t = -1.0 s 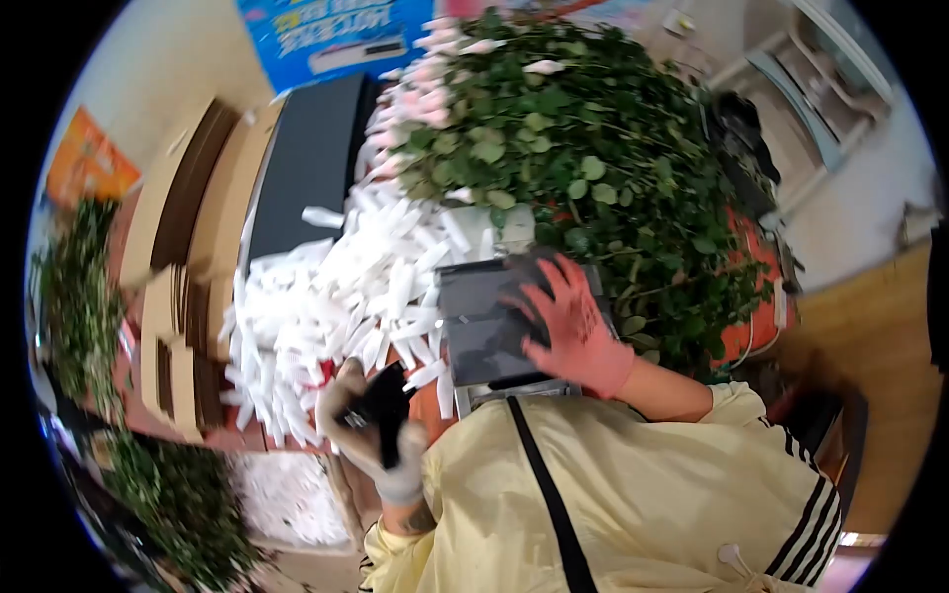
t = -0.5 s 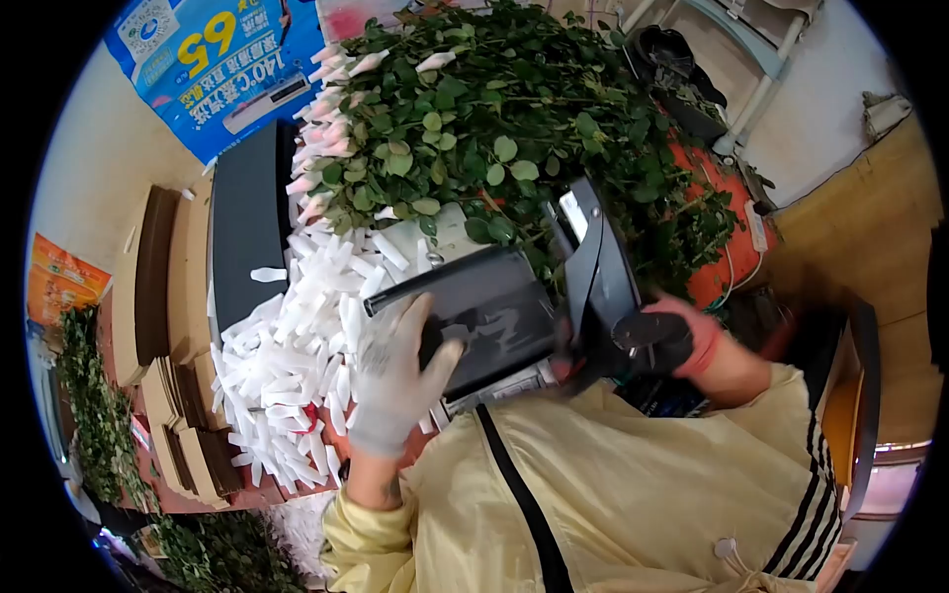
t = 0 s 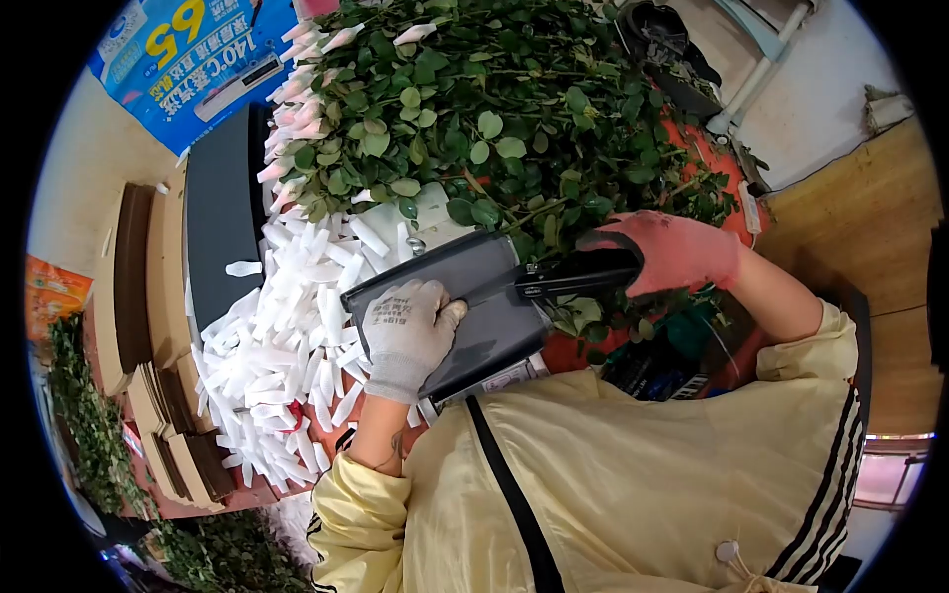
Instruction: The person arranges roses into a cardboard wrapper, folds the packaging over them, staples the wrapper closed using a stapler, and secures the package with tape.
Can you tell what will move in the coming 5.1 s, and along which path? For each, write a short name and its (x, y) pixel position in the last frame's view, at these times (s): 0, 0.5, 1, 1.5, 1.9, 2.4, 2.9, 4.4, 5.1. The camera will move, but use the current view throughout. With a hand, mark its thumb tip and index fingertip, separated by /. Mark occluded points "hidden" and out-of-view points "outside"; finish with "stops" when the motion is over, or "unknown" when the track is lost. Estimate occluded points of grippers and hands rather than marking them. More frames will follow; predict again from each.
black stapler: (578, 273) (555, 260) (547, 277) (581, 239) (383, 469) (355, 420) hidden (319, 434) (319, 434)
dark gray cardboard wrapper: (460, 311) (456, 311) (459, 311) (452, 318) (452, 318) (452, 318) (452, 318) (432, 325) (467, 310)
left hand: (461, 307)/(439, 309) (457, 306)/(436, 308) (458, 306)/(437, 309) (506, 432)/(327, 361) (397, 479)/(358, 451) (365, 420)/(342, 391) (483, 490)/(472, 451) (442, 427)/(413, 377) (460, 349)/(435, 299)
right hand: (629, 292)/(587, 246) (610, 269)/(562, 255) (596, 286)/(581, 261) (628, 286)/(637, 225) (500, 473)/(459, 426) (565, 447)/(554, 423) (714, 464)/(708, 462) (465, 324)/(445, 298) (520, 394)/(539, 351)

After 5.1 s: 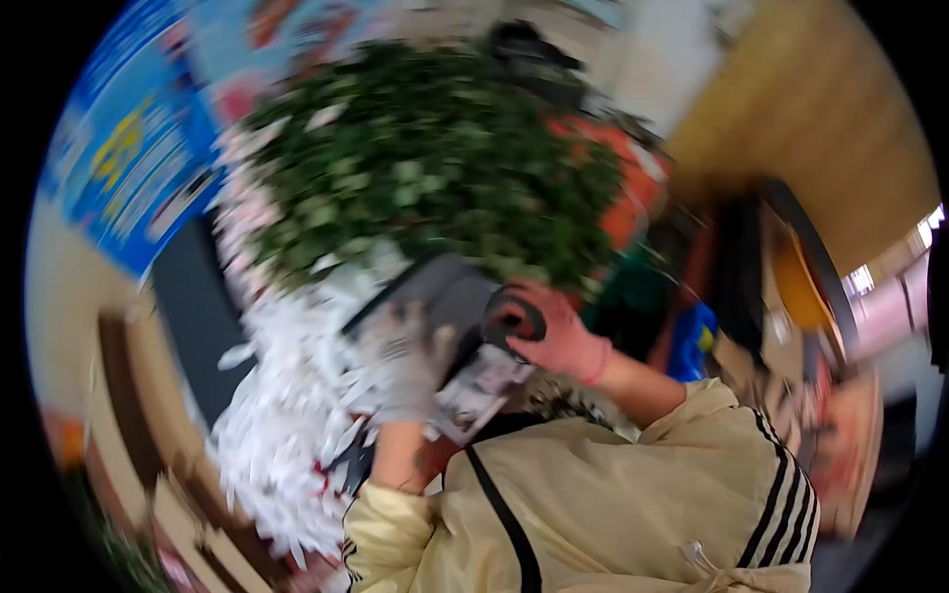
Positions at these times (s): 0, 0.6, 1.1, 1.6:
left hand: (443, 334)/(411, 302) (664, 398)/(672, 383) (690, 378)/(684, 386) (670, 411)/(669, 413)
right hand: (501, 343)/(501, 304) (696, 362)/(690, 365) (685, 453)/(686, 445) (664, 483)/(661, 475)

